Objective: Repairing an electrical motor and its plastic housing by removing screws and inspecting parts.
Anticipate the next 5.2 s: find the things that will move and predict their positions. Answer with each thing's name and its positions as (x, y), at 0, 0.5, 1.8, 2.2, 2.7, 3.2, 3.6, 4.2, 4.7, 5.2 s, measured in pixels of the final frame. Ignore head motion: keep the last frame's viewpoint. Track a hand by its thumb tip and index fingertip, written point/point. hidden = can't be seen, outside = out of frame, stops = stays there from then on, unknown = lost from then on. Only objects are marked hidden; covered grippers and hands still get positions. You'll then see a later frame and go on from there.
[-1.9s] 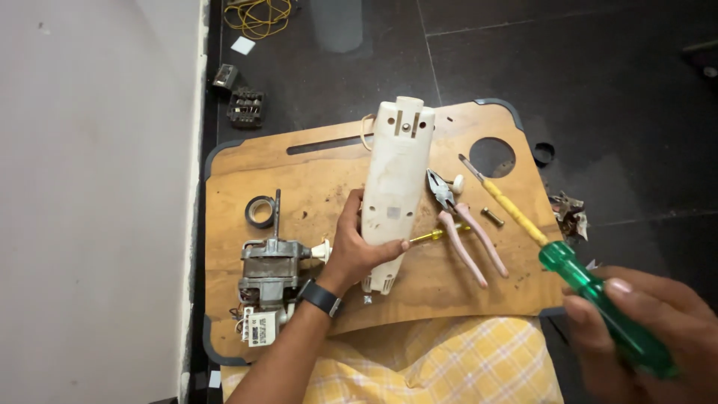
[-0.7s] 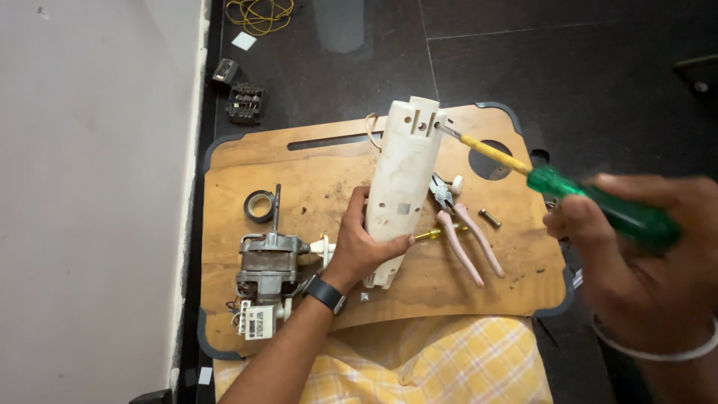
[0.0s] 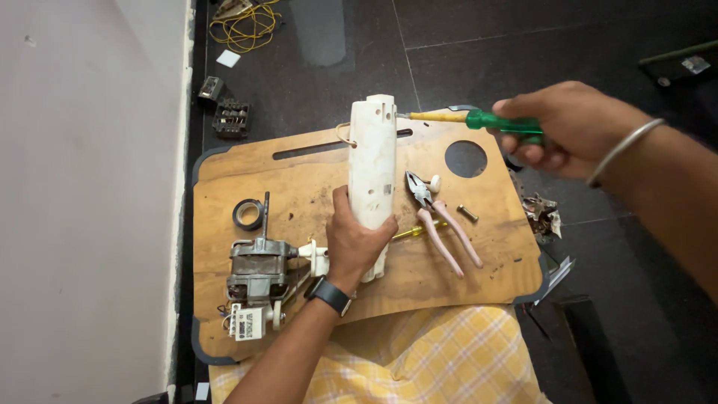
white plastic housing: (372, 185) (374, 185) (379, 188) (385, 189) (380, 190) (381, 194) (378, 208) stops
green-handled screwdriver with yellow shaft: (471, 119) (470, 118) (471, 120) (485, 130) (468, 126) (470, 129) (474, 146) (482, 142) (476, 139) (488, 148)
left hand: (392, 216)/(356, 187) (393, 217)/(359, 188) (395, 220)/(363, 190) (398, 222)/(366, 191) (395, 223)/(364, 194) (396, 221)/(361, 188) (409, 167)/(370, 134) (407, 158)/(381, 131) (406, 160)/(381, 128) (408, 161)/(379, 124)
right hand: (506, 106)/(499, 131) (502, 136)/(504, 128) (487, 130)/(475, 119) (503, 127)/(493, 127) (486, 136)/(472, 121) (484, 136)/(471, 124) (485, 152)/(473, 145) (509, 136)/(506, 153) (498, 151)/(478, 136) (515, 138)/(507, 143)

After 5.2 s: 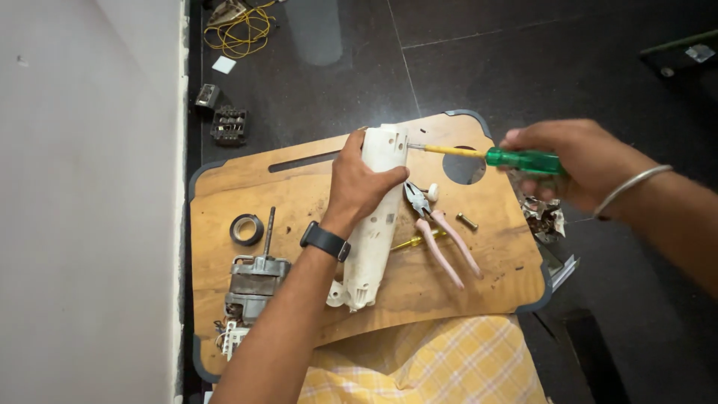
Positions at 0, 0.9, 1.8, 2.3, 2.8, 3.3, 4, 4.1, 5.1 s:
green-handled screwdriver with yellow shaft: (487, 156) (477, 164) (476, 147) (475, 155) (469, 156) (476, 152) (472, 151) (475, 152) (548, 152)
left hand: (405, 172)/(374, 134) (404, 171)/(371, 134) (402, 167)/(378, 136) (402, 166)/(376, 134) (397, 164)/(371, 132) (400, 164)/(369, 131) (399, 164)/(375, 137) (399, 163)/(374, 135) (384, 176)/(373, 151)
right hand: (515, 145)/(506, 151) (486, 180)/(491, 177) (492, 155)/(492, 153) (490, 176)/(480, 167) (494, 157)/(494, 180) (488, 169)/(498, 141) (506, 145)/(515, 154) (505, 147)/(511, 165) (588, 179)/(594, 163)

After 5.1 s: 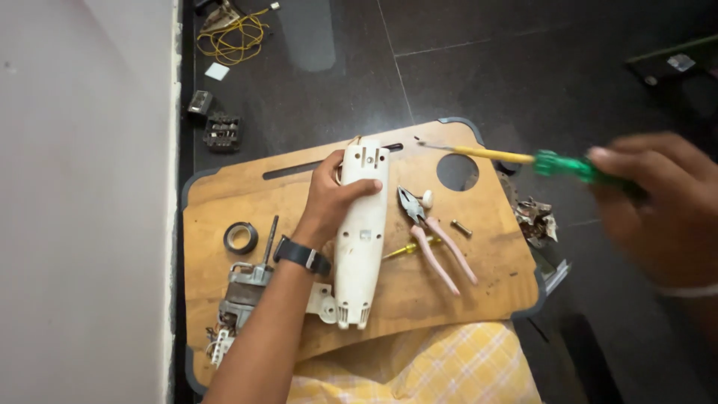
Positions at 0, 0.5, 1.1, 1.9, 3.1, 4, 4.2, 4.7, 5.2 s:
green-handled screwdriver with yellow shaft: (538, 162) (541, 220) (534, 231) (508, 198) (455, 158) (453, 163) (450, 168) (457, 164) (449, 167)
right hand: (577, 188)/(583, 173) (579, 243)/(581, 247) (581, 251)/(586, 252) (546, 222)/(560, 192) (475, 172)/(490, 153) (489, 190)/(475, 176) (464, 196)/(462, 167) (463, 173)/(479, 159) (475, 187)/(465, 177)

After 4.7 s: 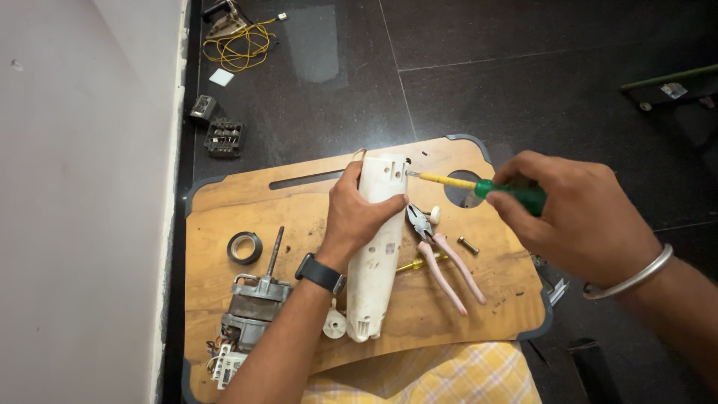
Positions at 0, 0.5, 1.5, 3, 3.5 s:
right hand: (488, 198)/(504, 184) (499, 213)/(489, 202) (497, 198)/(482, 186) (522, 188)/(530, 188) (522, 189)/(536, 186)

